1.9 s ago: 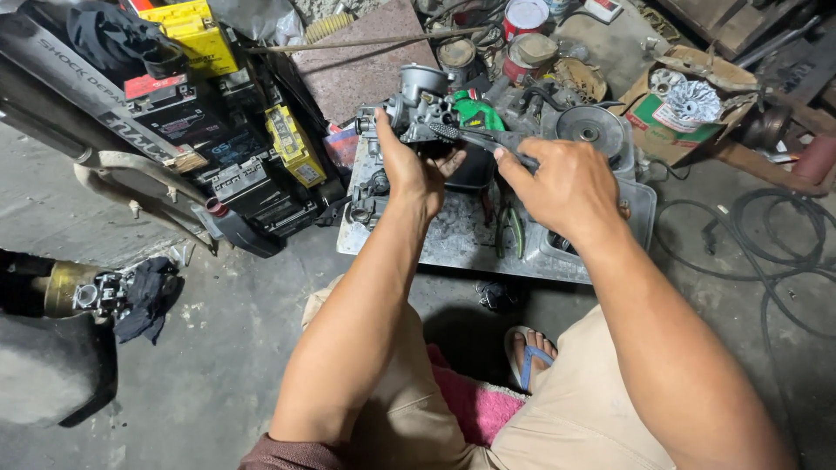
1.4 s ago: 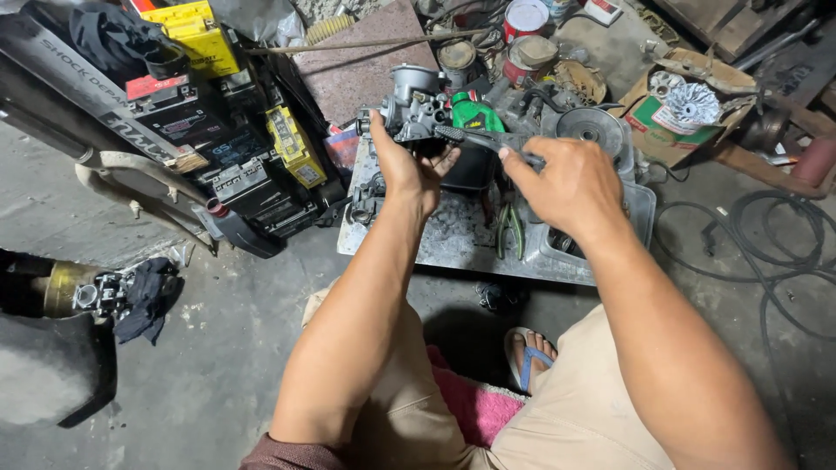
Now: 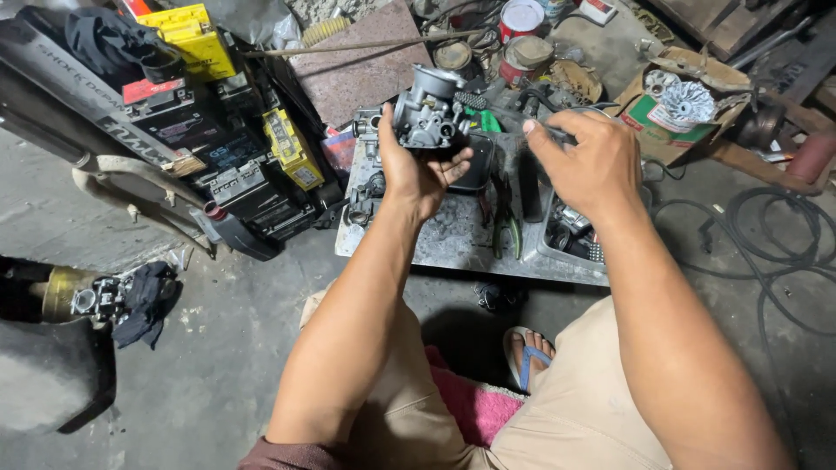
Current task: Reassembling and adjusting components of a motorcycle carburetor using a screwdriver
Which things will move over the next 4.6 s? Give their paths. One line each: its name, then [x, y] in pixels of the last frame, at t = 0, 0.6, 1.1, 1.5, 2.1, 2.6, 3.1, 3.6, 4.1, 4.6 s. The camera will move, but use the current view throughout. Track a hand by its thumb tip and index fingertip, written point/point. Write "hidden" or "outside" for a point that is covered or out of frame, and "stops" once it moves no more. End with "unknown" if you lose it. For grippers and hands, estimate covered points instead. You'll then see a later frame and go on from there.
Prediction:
silver and black carburetor: [430, 112] [443, 119] [449, 121] [436, 118] [435, 117] [439, 116] [450, 107] [449, 101] [457, 111] [452, 107]
left hand: [384, 104]/[454, 125] [396, 100]/[463, 129] [399, 100]/[463, 130] [390, 103]/[454, 131] [390, 102]/[454, 130] [393, 102]/[459, 126] [439, 94]/[444, 107] [461, 115]/[436, 116] [492, 135]/[428, 95] [483, 137]/[421, 91]

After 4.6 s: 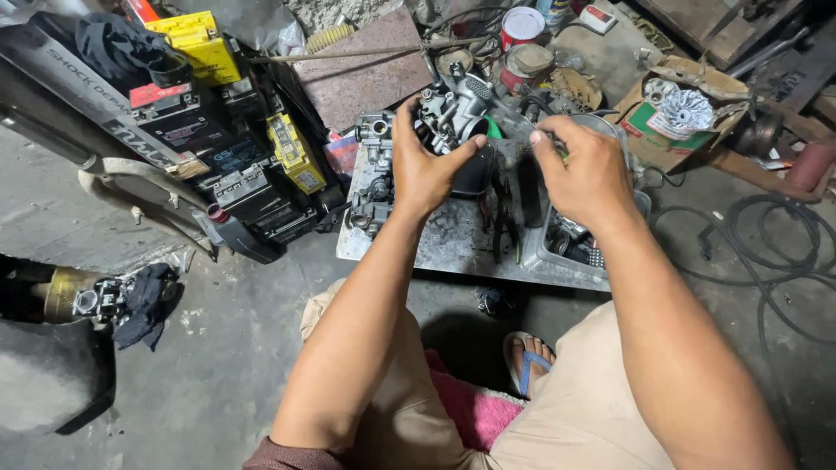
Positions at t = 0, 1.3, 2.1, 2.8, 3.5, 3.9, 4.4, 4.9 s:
silver and black carburetor: [453, 112] [443, 110] [435, 106] [436, 110] [437, 109] [439, 109] [443, 106] [444, 102]
left hand: [483, 142]/[423, 96] [469, 131]/[409, 96] [454, 121]/[401, 108] [414, 93]/[436, 108] [403, 91]/[430, 109] [404, 90]/[428, 103] [434, 96]/[434, 109] [453, 114]/[421, 112]
right hand: [541, 139]/[537, 133] [537, 138]/[534, 126] [531, 142]/[525, 130] [536, 133]/[527, 118] [532, 133]/[523, 120] [530, 136]/[521, 126] [535, 136]/[526, 124] [539, 135]/[533, 123]

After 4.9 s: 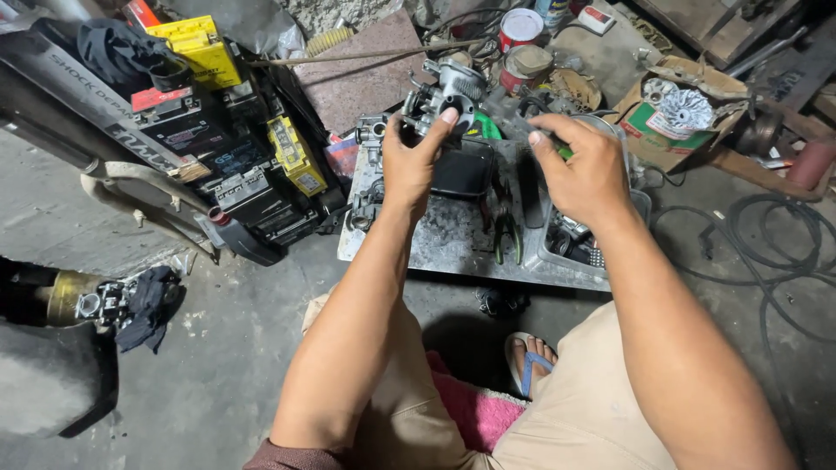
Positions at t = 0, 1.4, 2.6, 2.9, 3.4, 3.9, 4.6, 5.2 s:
silver and black carburetor: [443, 104] [441, 104] [441, 106] [438, 105] [435, 105] [453, 114] [456, 118] [462, 124]
left hand: [452, 116]/[420, 114] [463, 126]/[400, 101] [470, 132]/[405, 100] [463, 129]/[398, 103] [462, 127]/[399, 103] [484, 144]/[424, 100] [483, 149]/[431, 96] [483, 158]/[444, 95]

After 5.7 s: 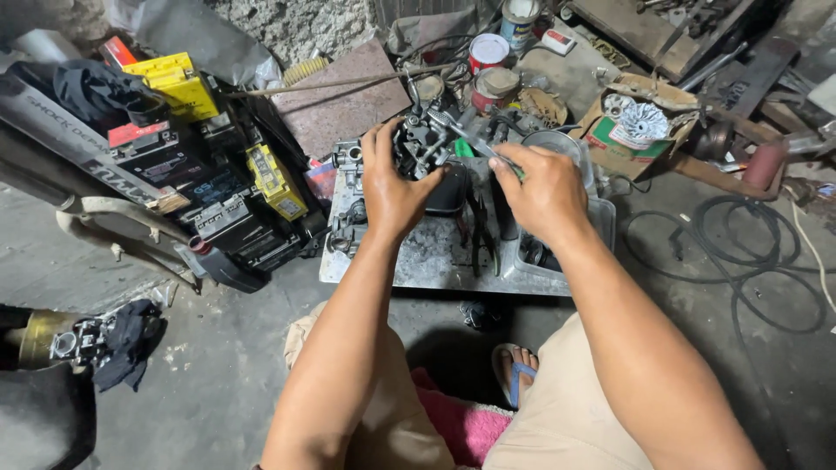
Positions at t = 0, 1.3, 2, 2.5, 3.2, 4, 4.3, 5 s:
silver and black carburetor: [422, 141] [402, 130] [415, 133] [402, 134] [404, 138] [398, 139] [395, 143] [413, 146]
dirty green-handled toothbrush: [481, 145] [483, 146] [481, 152] [503, 117] [474, 205] [487, 151] [491, 133] [476, 150]
left hand: [443, 172]/[400, 120] [383, 122]/[392, 133] [391, 128]/[400, 142] [397, 124]/[397, 148] [366, 122]/[378, 131] [356, 123]/[398, 134] [347, 124]/[404, 139] [369, 125]/[421, 143]
right hand: [501, 162]/[495, 152] [503, 158]/[496, 147] [494, 162]/[488, 154] [522, 150]/[518, 140] [480, 209]/[482, 201] [499, 176]/[495, 167] [506, 140]/[512, 156] [484, 152]/[502, 159]

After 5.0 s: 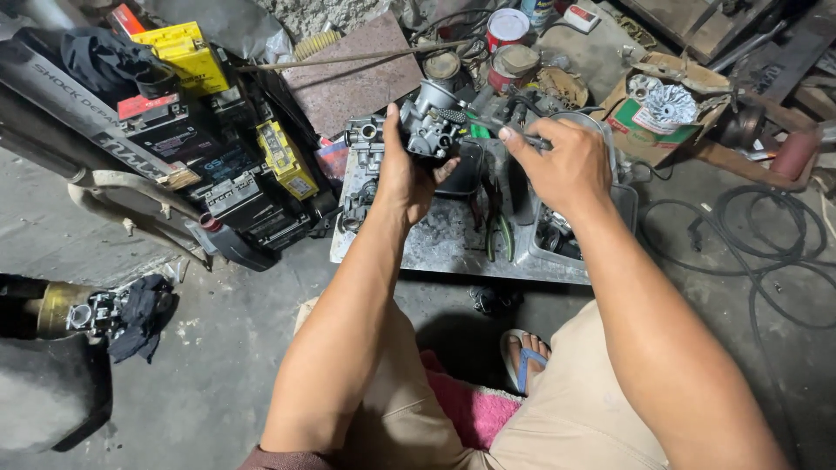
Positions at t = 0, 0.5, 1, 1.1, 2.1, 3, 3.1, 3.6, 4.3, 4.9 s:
silver and black carburetor: [432, 123] [443, 127] [449, 137] [454, 142] [446, 134] [443, 128] stops
left hand: [388, 99]/[441, 120] [404, 97]/[442, 119] [419, 100]/[444, 125] [428, 104]/[435, 128] [410, 95]/[428, 127] [401, 98]/[422, 112] [402, 96]/[422, 112] [406, 95]/[425, 110] [395, 97]/[432, 113] [404, 94]/[434, 114]

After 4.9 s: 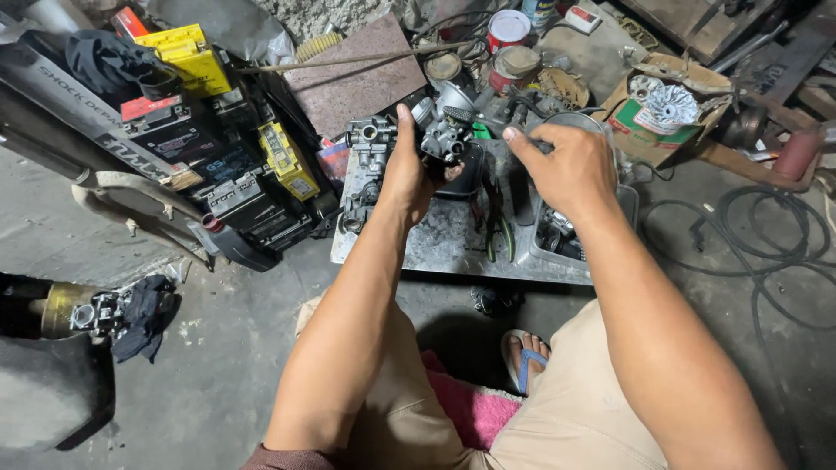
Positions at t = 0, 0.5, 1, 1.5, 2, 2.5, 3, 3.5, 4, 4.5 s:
silver and black carburetor: [444, 128] [438, 109] [415, 89] [418, 91] [423, 92] [428, 98] [431, 99] [432, 105] [433, 105] [436, 96]
dirty green-handled toothbrush: [502, 128] [496, 122] [467, 109] [472, 121] [470, 115] [505, 102] [513, 114] [503, 116] [505, 115] [514, 100]
left hand: [401, 96]/[432, 115] [402, 87]/[412, 103] [401, 86]/[401, 100] [399, 84]/[394, 108] [405, 82]/[389, 116] [399, 88]/[415, 102] [407, 88]/[393, 103] [411, 93]/[394, 109] [407, 94]/[396, 112] [401, 92]/[390, 103]
right hand: [515, 136]/[531, 146] [507, 125]/[525, 130] [479, 128]/[488, 132] [490, 137]/[489, 147] [487, 131]/[490, 135] [523, 118]/[524, 115] [535, 121]/[533, 118] [526, 121]/[525, 120] [529, 123]/[528, 121] [532, 114]/[533, 115]

